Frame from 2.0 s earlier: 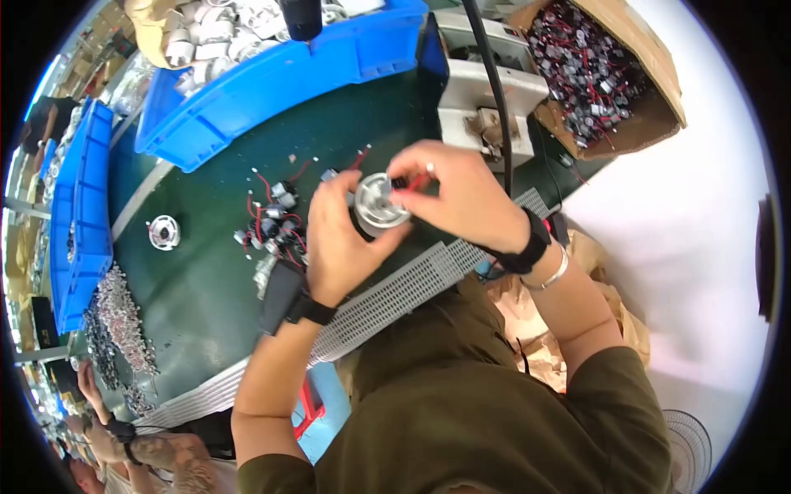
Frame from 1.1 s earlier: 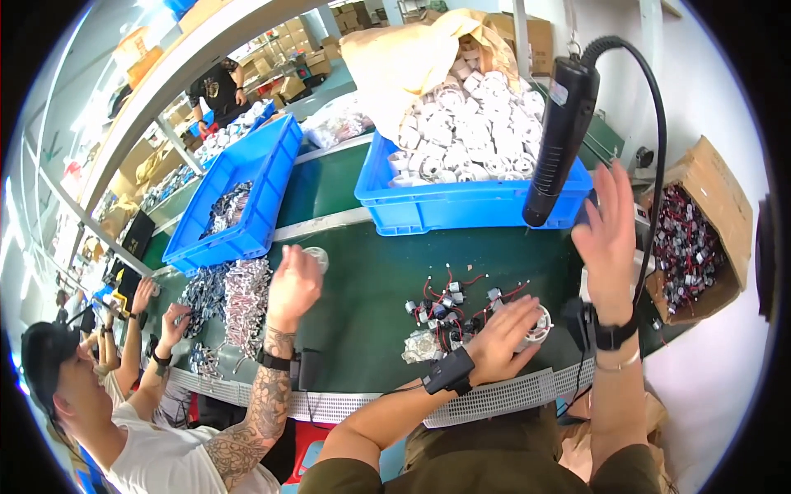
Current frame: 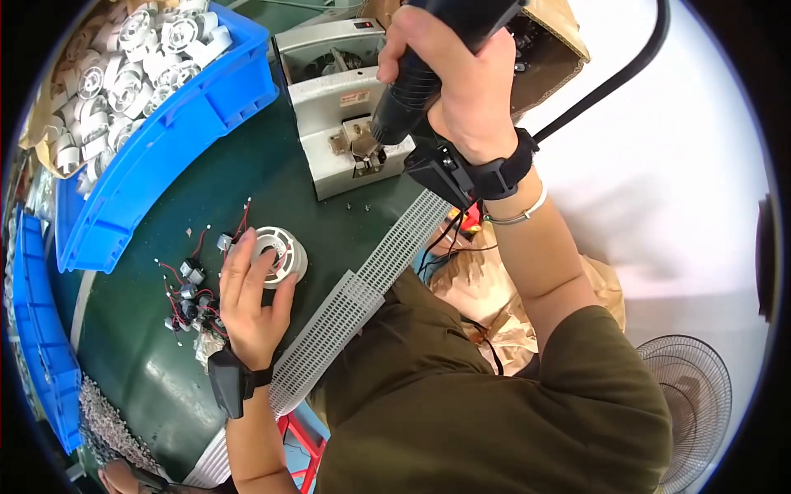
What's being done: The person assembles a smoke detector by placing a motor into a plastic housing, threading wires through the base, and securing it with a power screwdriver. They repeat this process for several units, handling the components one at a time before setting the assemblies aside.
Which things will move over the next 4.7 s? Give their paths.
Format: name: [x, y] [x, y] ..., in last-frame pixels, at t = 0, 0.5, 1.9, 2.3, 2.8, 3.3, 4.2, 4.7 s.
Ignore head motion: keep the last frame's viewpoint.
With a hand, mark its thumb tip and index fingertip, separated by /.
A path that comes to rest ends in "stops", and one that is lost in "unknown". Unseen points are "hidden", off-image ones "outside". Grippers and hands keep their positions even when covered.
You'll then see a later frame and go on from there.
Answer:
black power screwdriver: [439, 56] [421, 64] [310, 115] [295, 122] [297, 124] [301, 128] [281, 134] [315, 119]
left hand: [278, 274]/[268, 253] [279, 275]/[267, 253] [273, 271]/[247, 249] [266, 261]/[256, 253] [271, 260]/[258, 254] [277, 255]/[256, 256] [288, 277]/[265, 252] [299, 274]/[277, 251]
right hand: [383, 19]/[393, 3] [381, 54]/[388, 7] [174, 90]/[159, 58] [190, 2]/[143, 96] [212, 8]/[133, 80] [160, 83]/[161, 82] [134, 150]/[160, 112] [179, 180]/[178, 119]

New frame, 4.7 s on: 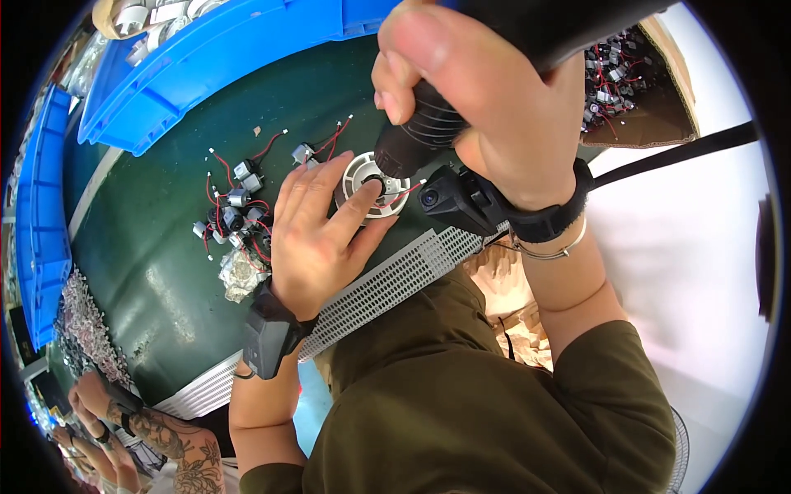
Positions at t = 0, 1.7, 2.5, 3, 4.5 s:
black power screwdriver: [476, 68] outside outside outside [565, 73]
round white plastic housing: [376, 185] [104, 289] stops
round white plastic housing: hidden hidden [355, 172] [365, 189] [354, 185]
small motor with red wires: [373, 185] [103, 289] stops
small motor with red wires: hidden [322, 143] [409, 119] [374, 185] [352, 186]
left hand: [380, 218]/[371, 185] [193, 34]/[192, 36] [364, 210]/[346, 137] [381, 212]/[363, 149] [344, 213]/[349, 186]
right hand: [365, 44]/outside [316, 174]/[302, 136] [416, 139]/[405, 99] [381, 198]/[373, 174] [568, 39]/[579, 10]

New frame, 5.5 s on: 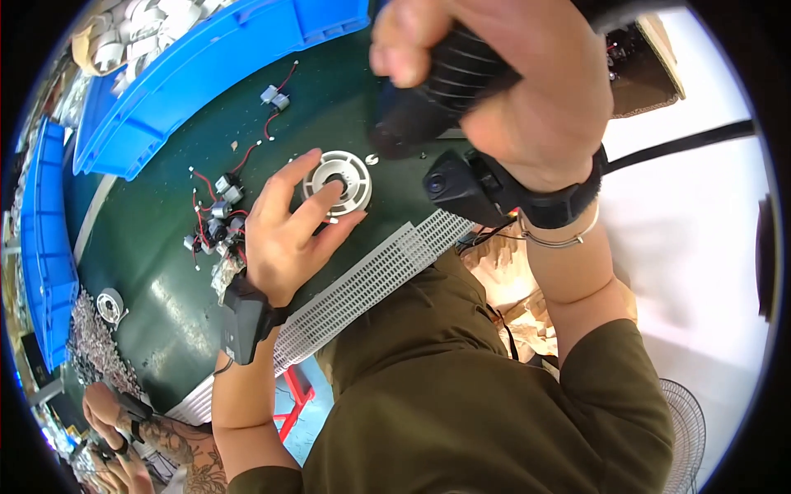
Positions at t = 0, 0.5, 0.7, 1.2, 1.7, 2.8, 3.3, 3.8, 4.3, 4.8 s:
black power screwdriver: [470, 64] [393, 70] [390, 74] [401, 72] [414, 83] outside outside outside outside outside
round white plastic housing: [337, 183] [344, 182] [344, 183] [347, 183] [348, 182] [107, 252] [111, 260] [116, 269] stops
round white plastic housing: hidden hidden hidden hidden hidden hidden hidden [225, 175] [340, 185] [345, 185]
small motor with red wires: [335, 185] [337, 186] [336, 185] [338, 185] [338, 185] hidden hidden [115, 269] stops
small motor with red wires: [269, 94] [269, 94] [269, 94] [269, 94] [269, 94] [269, 94] [298, 101] [342, 113] [344, 182] [346, 186]
left hand: [351, 217]/[335, 188] [354, 212]/[336, 189] [353, 214]/[337, 189] [354, 215]/[338, 188] [356, 214]/[340, 188] [106, 246]/[85, 246] [198, 24]/[172, 28] [252, 183]/[204, 138] [358, 206]/[322, 150] [347, 211]/[343, 180]
right hand: outside [281, 31]/outside [279, 40]/outside [281, 20]/outside [294, 78]/[303, 10] [267, 78]/[255, 58] [279, 132]/[274, 121] [345, 136]/[332, 97] [347, 192]/[343, 174] unknown

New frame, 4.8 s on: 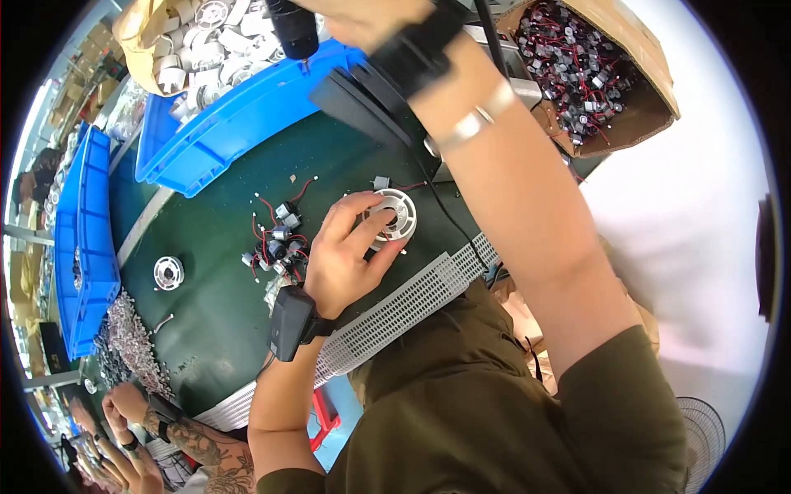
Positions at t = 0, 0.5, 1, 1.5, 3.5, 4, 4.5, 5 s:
black power screwdriver: [293, 22] [543, 95] [542, 100] [548, 114] [474, 113] [485, 106] [427, 100] [427, 101]
left hand: [390, 239]/[388, 212] [376, 239]/[375, 215] [374, 243]/[373, 217] [389, 240]/[380, 216] [388, 209]/[385, 203] [362, 206]/[360, 190] [328, 201]/[342, 192] [329, 202]/[341, 192]
right hand: outside [526, 38]/[533, 22] [535, 64]/[544, 33] [516, 80]/[518, 35] [489, 29]/[402, 5] [492, 22]/outside [414, 24]/[355, 7] [385, 36]/[339, 19]

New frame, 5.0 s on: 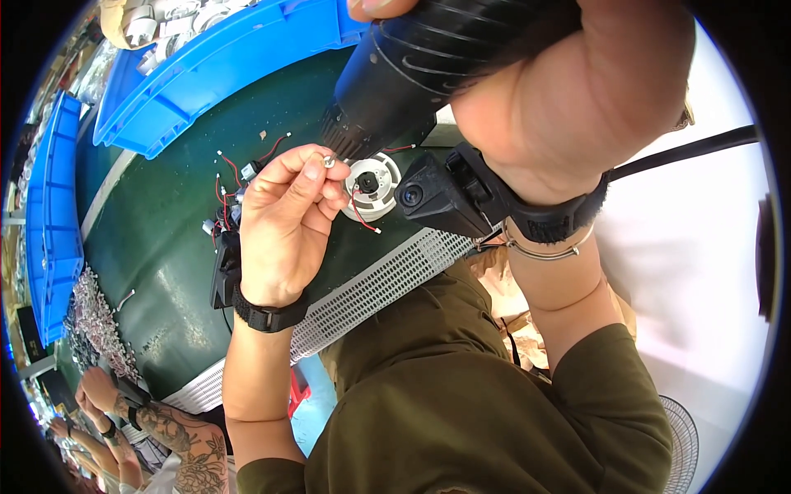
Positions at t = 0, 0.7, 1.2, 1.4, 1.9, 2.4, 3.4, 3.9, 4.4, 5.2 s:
black power screwdriver: [439, 52] [426, 70] [428, 82] [421, 86] [414, 64] outside outside outside outside outside
round white plastic housing: [370, 185] [370, 185] [369, 182] [370, 184] [362, 184] [129, 238] [136, 250] stops
round white plastic housing: hidden hidden hidden hidden hidden hidden [302, 153] [371, 186] [372, 186] [380, 181]
small motor with red wires: [367, 183] [367, 183] [367, 181] [367, 182] [359, 185] [265, 206] [136, 250] stops
small motor with red wires: [361, 142] [361, 142] [361, 142] [361, 142] [361, 142] [361, 142] [409, 122] [378, 162] [375, 183] [377, 182]
left hand: [306, 162]/[322, 150] [317, 194]/[311, 164] [374, 227]/[366, 187] [372, 220]/[368, 187] [366, 210]/[352, 181] [131, 245]/[109, 227] [319, 181]/[271, 106] [387, 217]/[356, 151] [377, 209]/[359, 138] [386, 213]/[376, 174]
right hand: outside outside [358, 11]/[394, 2] [341, 46]/[378, 26] outside [371, 121]/[361, 115] [412, 138]/[403, 108] [403, 174]/[389, 156] [386, 185]/[371, 179] unknown

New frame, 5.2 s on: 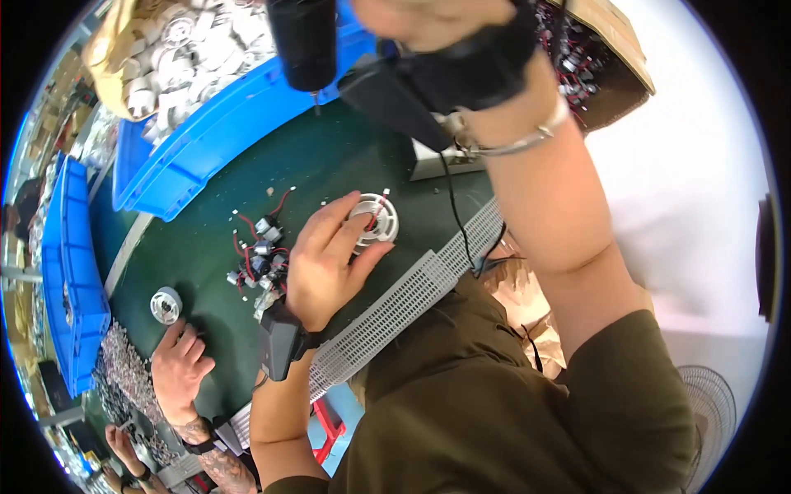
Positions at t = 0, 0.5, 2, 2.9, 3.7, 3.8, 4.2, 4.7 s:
black power screwdriver: [304, 37] [504, 88] [434, 112] [448, 108] [422, 45] [378, 55] [282, 7] [282, 7]
round white plastic housing: [371, 221] [356, 226] [365, 222] [367, 221] [242, 215] [160, 253] hidden hidden
small motor with red wires: [368, 222] [350, 229] [364, 223] [367, 223] [243, 215] [161, 253] hidden hidden
small motor with red wires: [266, 225] [266, 225] [266, 225] [266, 225] [266, 225] [266, 225] [266, 225] [240, 204]
left hand: [381, 247]/[366, 216] [362, 253]/[344, 225] [377, 250]/[360, 225] [379, 248]/[362, 225] [259, 227]/[218, 212] [177, 251]/[153, 246] [132, 151]/[125, 134] [164, 98]/[158, 87]

